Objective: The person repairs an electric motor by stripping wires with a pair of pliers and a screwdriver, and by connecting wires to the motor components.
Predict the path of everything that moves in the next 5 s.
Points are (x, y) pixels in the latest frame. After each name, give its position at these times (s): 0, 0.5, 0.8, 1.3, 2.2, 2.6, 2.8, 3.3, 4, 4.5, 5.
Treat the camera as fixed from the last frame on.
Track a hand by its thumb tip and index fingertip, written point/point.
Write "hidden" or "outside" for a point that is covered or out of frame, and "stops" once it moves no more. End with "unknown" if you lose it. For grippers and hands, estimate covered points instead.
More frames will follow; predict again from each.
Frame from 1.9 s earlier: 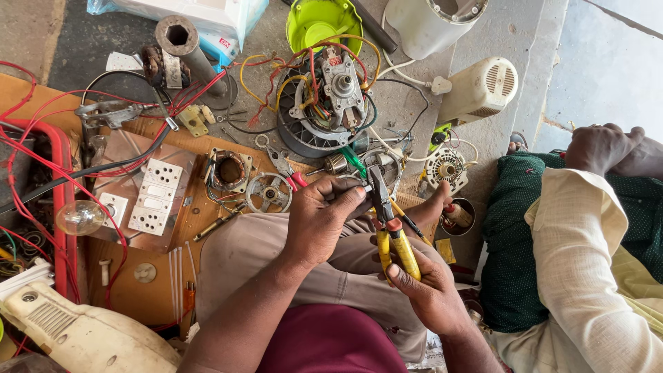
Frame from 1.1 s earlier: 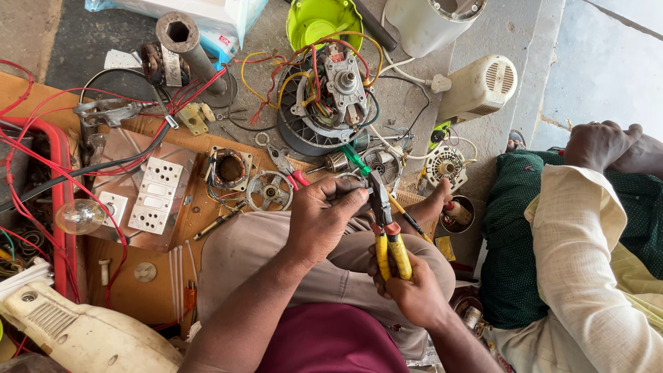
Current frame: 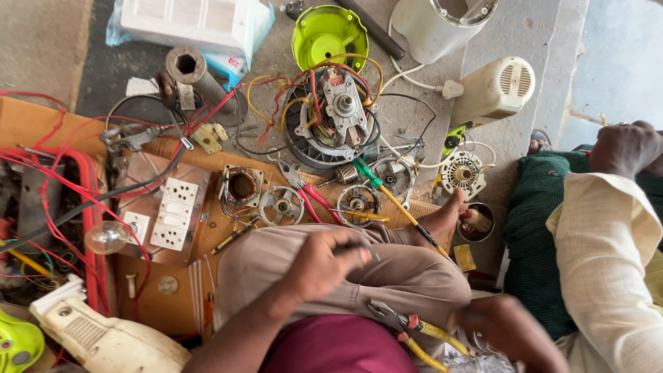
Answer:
electric motor with coloured wires: (336, 111) (336, 111) (336, 111) (348, 106) (336, 108) (335, 109) (337, 107) (335, 108) (341, 111) (341, 112) (339, 116)
small carbon brush with spring: (371, 252) (378, 273) (390, 261) (389, 207) (365, 135) (365, 137) (364, 136) (362, 135) (366, 136) (369, 141) (367, 142)
left hand: (365, 252)/(367, 247) (375, 269)/(373, 262) (349, 199)/(350, 150) (343, 135)/(367, 83) (346, 129)/(359, 75) (346, 129)/(359, 76) (346, 126)/(360, 74) (344, 125)/(357, 75) (347, 126)/(364, 75) (347, 128)/(361, 87) (341, 127)/(359, 85)
right hand: (454, 327)/(448, 316) (385, 278)/(378, 270) (394, 268)/(388, 265) (396, 219)/(394, 212) (369, 144)/(373, 137) (368, 147)/(371, 140) (367, 147)/(371, 142) (366, 146)/(369, 139) (371, 145)/(374, 140) (371, 157)/(376, 143) (374, 151)/(373, 149)

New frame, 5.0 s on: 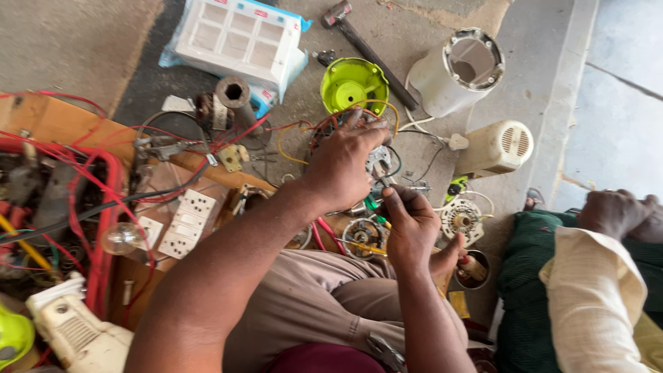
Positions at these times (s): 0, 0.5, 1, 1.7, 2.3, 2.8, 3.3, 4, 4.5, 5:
electric motor with coloured wires: (363, 159) (356, 148) (354, 148) (357, 149) (357, 150) (357, 155) (358, 153) (362, 161) (357, 152) (358, 159)
small yellow tester screwdriver: (369, 249) (369, 249) (366, 250) (398, 212) (393, 206) (385, 201) (416, 235) (389, 245) stops
left hand: (363, 168)/(383, 133) (356, 164)/(372, 132) (353, 165)/(376, 129) (371, 180)/(380, 125) (369, 177)/(378, 125) (367, 177)/(377, 130) (349, 162)/(377, 126) (368, 184)/(387, 143) (362, 164)/(380, 144) (358, 169)/(382, 146)
right hand: (390, 192)/(389, 190) (400, 204)/(399, 201) (375, 253)/(374, 241) (413, 234)/(412, 219) (402, 225)/(403, 212) (395, 215)/(392, 204) (423, 244)/(418, 231) (413, 184)/(412, 180) (387, 163)/(396, 147) (398, 169)/(399, 168)

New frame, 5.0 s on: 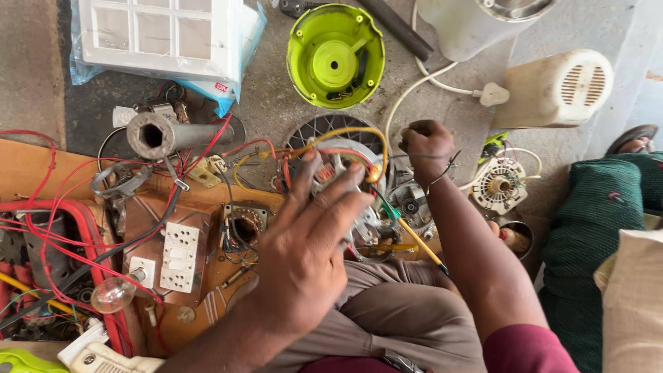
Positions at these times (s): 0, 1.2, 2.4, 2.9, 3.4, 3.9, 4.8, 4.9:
electric motor with coloured wires: (337, 192) (349, 194) (341, 182) (341, 182) (342, 185) (342, 173) (342, 159) (341, 153)
small carbon brush with spring: hidden hidden (393, 299) (386, 286) (395, 225) (388, 214) (391, 197) (394, 186)
left hand: (334, 222)/(361, 194) (356, 244)/(368, 187) (355, 328)/(358, 316) (373, 309)/(374, 288) (344, 241)/(351, 215) (349, 230)/(353, 194) (380, 210)/(397, 196) (384, 199)/(396, 178)
right hand: (408, 132)/(409, 129) (502, 190)/(501, 180) (402, 318)/(400, 312) (398, 294)/(396, 278) (402, 238)/(407, 220) (397, 226)/(403, 208) (394, 214)/(399, 192) (401, 204)/(405, 183)

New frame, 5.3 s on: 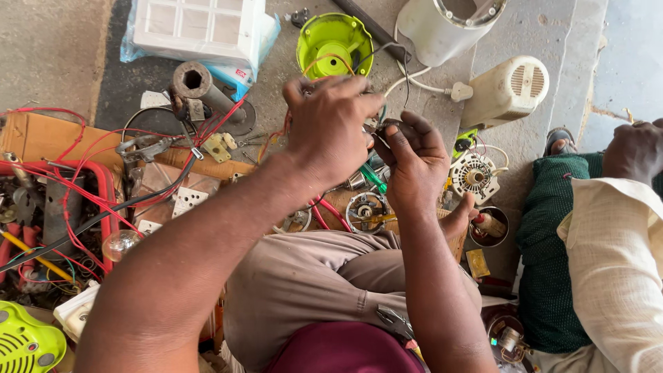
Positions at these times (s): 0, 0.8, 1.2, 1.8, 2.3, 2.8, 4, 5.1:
electric motor with coloured wires: (342, 122) (338, 116) (340, 116) (333, 109) (335, 110) (337, 112) (342, 114) (342, 113)
small metal clip: hidden hidden hidden (411, 132) (423, 113) (448, 145) (390, 127) (391, 128)
left hand: (369, 137)/(381, 109) (376, 125)/(384, 121) (379, 123)/(385, 120) (379, 118)/(384, 114) (382, 115)/(387, 108) (381, 126)/(388, 118) (378, 122)/(389, 116) (380, 121)/(388, 119)
right hand: (395, 131)/(400, 116) (386, 142)/(391, 128) (383, 147)/(389, 125) (410, 130)/(421, 127) (426, 125)/(431, 113) (446, 157)/(455, 136) (393, 135)/(396, 119) (405, 131)/(398, 123)

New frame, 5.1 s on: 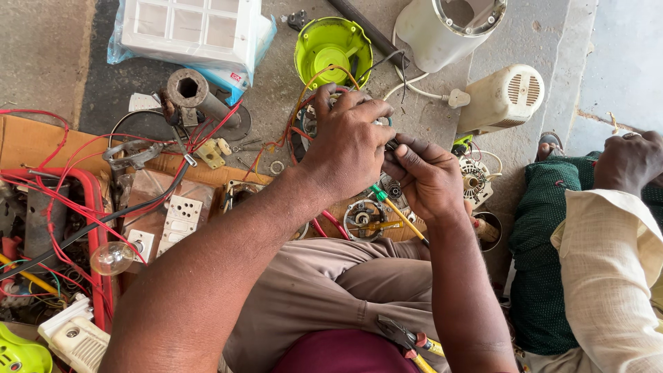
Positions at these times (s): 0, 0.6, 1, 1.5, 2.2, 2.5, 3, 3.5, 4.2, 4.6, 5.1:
electric motor with coloured wires: (342, 130) (341, 130) (342, 129) (343, 131) (340, 129) (334, 105) (320, 88) (313, 90) (314, 89) (315, 85) (314, 90)
small metal clip: (392, 146) (387, 145) (384, 144) (382, 145) (370, 141) (357, 112) (332, 56) (330, 59) hidden hidden hidden
left hand: (382, 141)/(390, 140) (376, 145)/(389, 136) (374, 147)/(389, 130) (374, 151)/(388, 132) (365, 154)/(359, 137) (348, 114)/(340, 88) (321, 58)/(318, 43) (317, 58)/(315, 48) (316, 55)/(311, 51) (314, 56)/(307, 43) (317, 55)/(306, 49)
right hand: (405, 150)/(398, 141) (401, 150)/(394, 138) (396, 149)/(390, 137) (393, 145)/(386, 136) (382, 144)/(378, 141) (372, 110)/(364, 110) (348, 51)/(345, 57) (344, 52)/(343, 54) (334, 53)/(336, 43) (329, 54)/(320, 41) (325, 55)/(319, 46)

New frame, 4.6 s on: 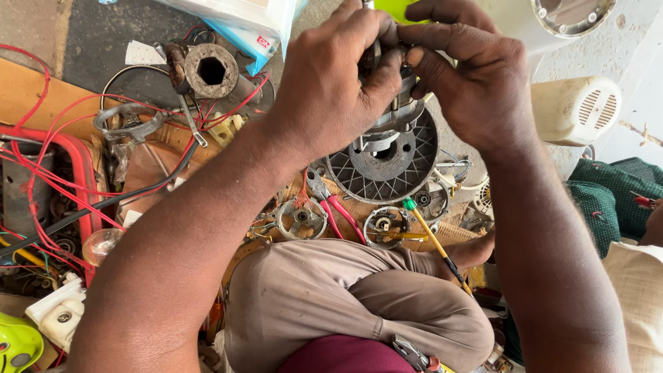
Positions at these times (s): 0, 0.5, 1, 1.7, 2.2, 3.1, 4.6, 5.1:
small yellow tester screwdriver: (409, 235) (409, 235) (409, 235) (409, 235) (409, 235) (409, 235) (409, 235) (408, 220)
left hand: (393, 56)/(389, 38) (395, 55)/(384, 44) (385, 49)/(380, 39) (377, 55)/(375, 39) (389, 62)/(387, 56) (399, 70)/(403, 54) unknown
right hand: (413, 56)/(406, 36) (408, 57)/(403, 43) (404, 56)/(399, 32) (400, 56)/(402, 41) (406, 72)/(409, 53) (418, 74)/(421, 50) (413, 203)/(410, 196) (370, 217)/(366, 205)

